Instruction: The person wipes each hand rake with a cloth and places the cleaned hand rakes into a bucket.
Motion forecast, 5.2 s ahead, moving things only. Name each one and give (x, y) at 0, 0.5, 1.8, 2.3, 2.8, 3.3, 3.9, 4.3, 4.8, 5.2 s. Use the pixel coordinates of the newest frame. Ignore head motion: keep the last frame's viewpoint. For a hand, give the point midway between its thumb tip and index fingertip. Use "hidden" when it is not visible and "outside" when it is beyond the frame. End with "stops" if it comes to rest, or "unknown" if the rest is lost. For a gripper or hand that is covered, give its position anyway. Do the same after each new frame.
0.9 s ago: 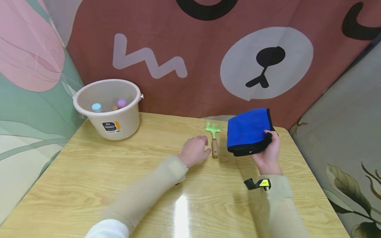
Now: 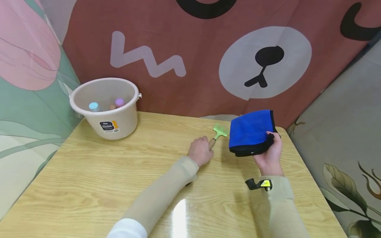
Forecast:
green hand rake with wooden handle: (216, 138) (212, 142) (196, 136) (198, 130) (203, 129) (205, 130) (201, 131) stops
blue cloth with black trim: (251, 134) (251, 134) (250, 135) (246, 133) (236, 133) (232, 130) (227, 127) (225, 126) (222, 127) (220, 127)
left hand: (210, 148) (203, 150) (195, 139) (193, 137) (197, 138) (198, 139) (199, 138) stops
right hand: (266, 128) (266, 129) (264, 130) (261, 125) (250, 124) (239, 121) (214, 131) (213, 129) (215, 130) (211, 132)

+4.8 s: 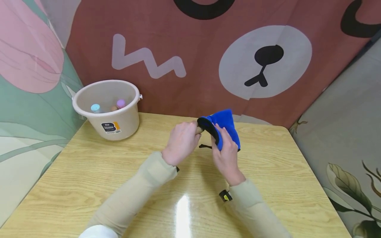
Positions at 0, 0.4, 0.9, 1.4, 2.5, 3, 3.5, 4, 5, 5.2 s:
green hand rake with wooden handle: (200, 130) (200, 131) (203, 130) (203, 129) (201, 124) (203, 126) (202, 129) (201, 128) (199, 117) (199, 117)
blue cloth with black trim: (222, 126) (220, 127) (222, 125) (219, 123) (209, 124) (211, 124) (211, 124) (211, 125) (232, 126) (242, 121)
left hand: (198, 136) (198, 135) (204, 136) (204, 137) (197, 134) (199, 135) (202, 135) (200, 135) (192, 128) (191, 128)
right hand: (215, 130) (211, 131) (212, 123) (210, 125) (204, 127) (204, 123) (206, 124) (209, 126) (240, 120) (252, 115)

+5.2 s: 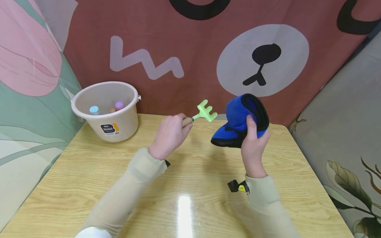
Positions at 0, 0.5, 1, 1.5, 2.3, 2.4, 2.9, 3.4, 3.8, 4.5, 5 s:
green hand rake with wooden handle: (197, 117) (198, 119) (201, 116) (205, 119) (206, 119) (206, 118) (204, 116) (207, 117) (209, 118) (206, 123) (203, 125)
blue cloth with black trim: (240, 120) (242, 116) (230, 117) (225, 119) (218, 124) (215, 125) (207, 127) (207, 130) (214, 126) (225, 122) (229, 120)
left hand: (189, 128) (192, 126) (196, 125) (200, 130) (200, 130) (201, 129) (199, 126) (202, 128) (205, 129) (199, 134) (195, 135)
right hand: (250, 114) (253, 106) (241, 104) (233, 108) (226, 112) (225, 113) (215, 119) (210, 125) (222, 116) (234, 111) (236, 109)

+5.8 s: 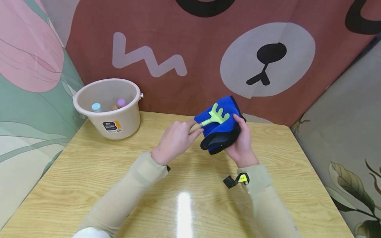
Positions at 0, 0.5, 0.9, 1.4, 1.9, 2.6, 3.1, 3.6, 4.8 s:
green hand rake with wooden handle: (207, 122) (207, 119) (208, 119) (208, 121) (208, 124) (200, 126) (188, 116) (172, 103) (108, 80)
blue cloth with black trim: (220, 125) (211, 130) (207, 133) (211, 129) (219, 126) (230, 122) (234, 122) (236, 122) (246, 125)
left hand: (201, 133) (203, 129) (203, 130) (203, 131) (202, 135) (193, 136) (185, 125) (166, 113) (99, 84)
right hand: (232, 112) (222, 118) (214, 122) (223, 121) (230, 115) (240, 113) (248, 112) (251, 113) (261, 117)

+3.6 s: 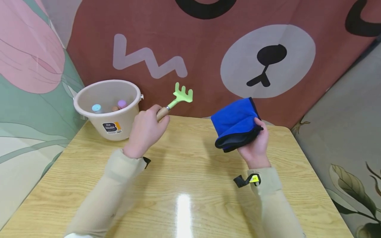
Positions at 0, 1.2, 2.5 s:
green hand rake with wooden handle: (173, 104) (109, 81) hidden
blue cloth with black trim: (236, 124) (247, 127) hidden
left hand: (166, 115) (100, 85) unknown
right hand: (252, 114) (261, 118) unknown

